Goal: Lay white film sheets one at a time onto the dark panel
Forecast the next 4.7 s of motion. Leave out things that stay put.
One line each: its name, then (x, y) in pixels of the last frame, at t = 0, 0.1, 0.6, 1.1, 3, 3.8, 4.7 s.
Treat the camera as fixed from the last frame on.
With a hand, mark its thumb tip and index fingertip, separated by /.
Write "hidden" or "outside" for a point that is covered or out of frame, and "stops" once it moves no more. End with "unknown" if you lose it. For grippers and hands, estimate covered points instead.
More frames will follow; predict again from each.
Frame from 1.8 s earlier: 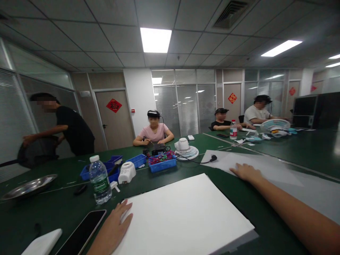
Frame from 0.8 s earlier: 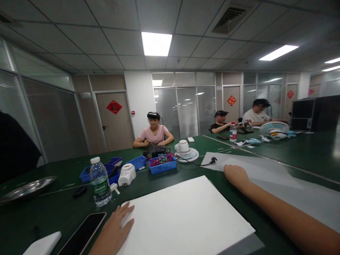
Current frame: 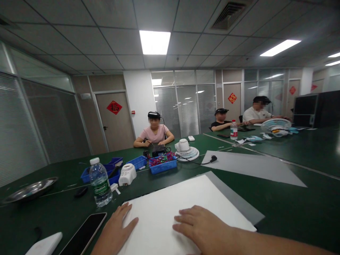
translucent film sheet: (197, 216) (188, 216) (182, 216) (182, 217) hidden hidden hidden
translucent film sheet: (254, 166) (254, 166) (254, 166) (254, 166) hidden (245, 170) (215, 192)
right hand: outside/(172, 228) outside/(180, 216) outside/(178, 241) (198, 227)/(189, 214) unknown

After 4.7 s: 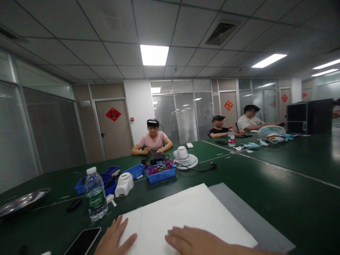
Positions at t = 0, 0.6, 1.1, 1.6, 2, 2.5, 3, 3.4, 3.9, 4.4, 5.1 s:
dark display panel: hidden hidden hidden (243, 229) (180, 233) (181, 223) (238, 222) (256, 205) (221, 215) (189, 224) (182, 229)
opaque white film sheet: (181, 223) (181, 223) (181, 223) (181, 219) (178, 207) (180, 202) (212, 196) (238, 191) (272, 185) stops
translucent film sheet: (212, 202) (182, 226) (182, 227) hidden hidden hidden hidden hidden hidden hidden (288, 196)

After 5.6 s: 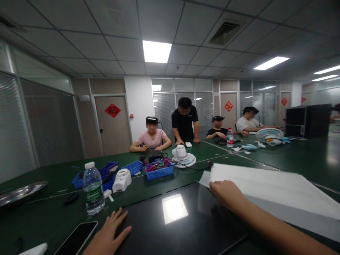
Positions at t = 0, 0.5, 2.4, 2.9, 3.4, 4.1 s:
translucent film sheet: hidden hidden (191, 219) (181, 220) (175, 223) hidden
translucent film sheet: (271, 211) (172, 214) (140, 211) hidden hidden hidden
left hand: (129, 226)/(126, 212) (132, 225)/(128, 210) (132, 226)/(134, 213) (130, 222)/(126, 211) (128, 225)/(124, 212) (128, 227)/(123, 215)
right hand: (212, 192)/(214, 194) (197, 244)/(190, 231) (197, 236)/(194, 230) (200, 217)/(202, 210) (198, 219)/(196, 212) (216, 186)/(220, 189)

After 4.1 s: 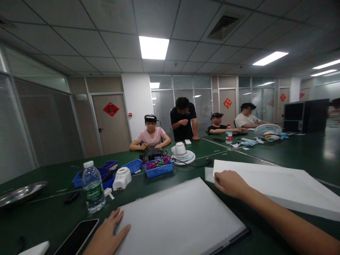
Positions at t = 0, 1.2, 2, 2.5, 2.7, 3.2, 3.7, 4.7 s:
dark display panel: (222, 243) (222, 243) (222, 243) (222, 243) (222, 243) hidden hidden (172, 220)
opaque white film sheet: (274, 183) (274, 183) (275, 202) (181, 210) (184, 215) (178, 219) (181, 217) (168, 199)
translucent film sheet: (271, 195) (176, 217) (178, 222) hidden hidden hidden hidden hidden
left hand: (128, 223)/(122, 211) (130, 224)/(124, 208) (128, 226)/(124, 211) (130, 224)/(126, 210) (130, 225)/(124, 208) (122, 225)/(122, 208) (121, 218)/(124, 209) (126, 226)/(129, 207)

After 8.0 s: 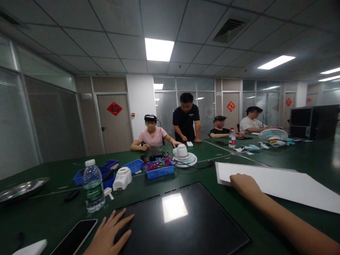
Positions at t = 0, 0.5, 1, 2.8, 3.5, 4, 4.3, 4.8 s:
opaque white film sheet: (276, 184) (217, 208) (173, 216) (170, 230) stops
translucent film sheet: hidden hidden hidden hidden (278, 184) (244, 213) (220, 210) (201, 218)
translucent film sheet: hidden hidden hidden (201, 208) (178, 223) hidden hidden hidden
left hand: (129, 230)/(133, 216) (127, 229)/(130, 216) (126, 231)/(131, 213) (127, 230)/(124, 213) (122, 233)/(126, 216) (120, 234)/(122, 218) (125, 231)/(125, 216) (130, 235)/(126, 215)
right hand: (230, 182)/(233, 182) (197, 239)/(188, 222) (202, 202)/(196, 197) (206, 221)/(199, 213) (228, 187)/(231, 183) (200, 217)/(196, 211) (203, 211)/(199, 202) (204, 208)/(206, 210)

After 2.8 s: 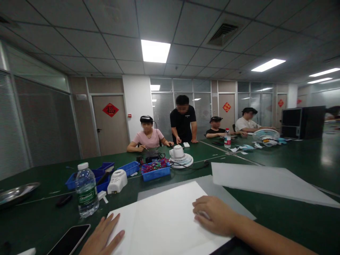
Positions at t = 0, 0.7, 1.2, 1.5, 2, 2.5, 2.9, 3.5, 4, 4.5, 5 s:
translucent film sheet: hidden (267, 183) (233, 212) (212, 210) (194, 219) (171, 228) (167, 232) (167, 233) (167, 233) hidden hidden
translucent film sheet: hidden hidden (255, 184) (255, 184) (255, 184) (255, 184) (255, 184) (255, 184) (258, 189) (201, 227) (160, 231)
translucent film sheet: (194, 209) (171, 224) hidden hidden hidden hidden hidden hidden hidden hidden hidden
left hand: (119, 234)/(117, 216) (114, 237)/(119, 220) (112, 238)/(114, 222) (117, 235)/(117, 220) (122, 239)/(119, 219) (118, 241)/(116, 219) (113, 237)/(113, 218) (112, 236)/(114, 219) (112, 236)/(114, 221) (113, 235)/(115, 221) (119, 234)/(117, 218)
right hand: (197, 222)/(191, 214) (220, 187)/(223, 184) (191, 218)/(188, 212) (195, 212)/(192, 203) (196, 208)/(198, 211) (194, 207)/(192, 199) (193, 214)/(189, 204) (202, 194)/(201, 194) (218, 187)/(218, 188) (190, 220)/(187, 216) (194, 215)/(189, 205)

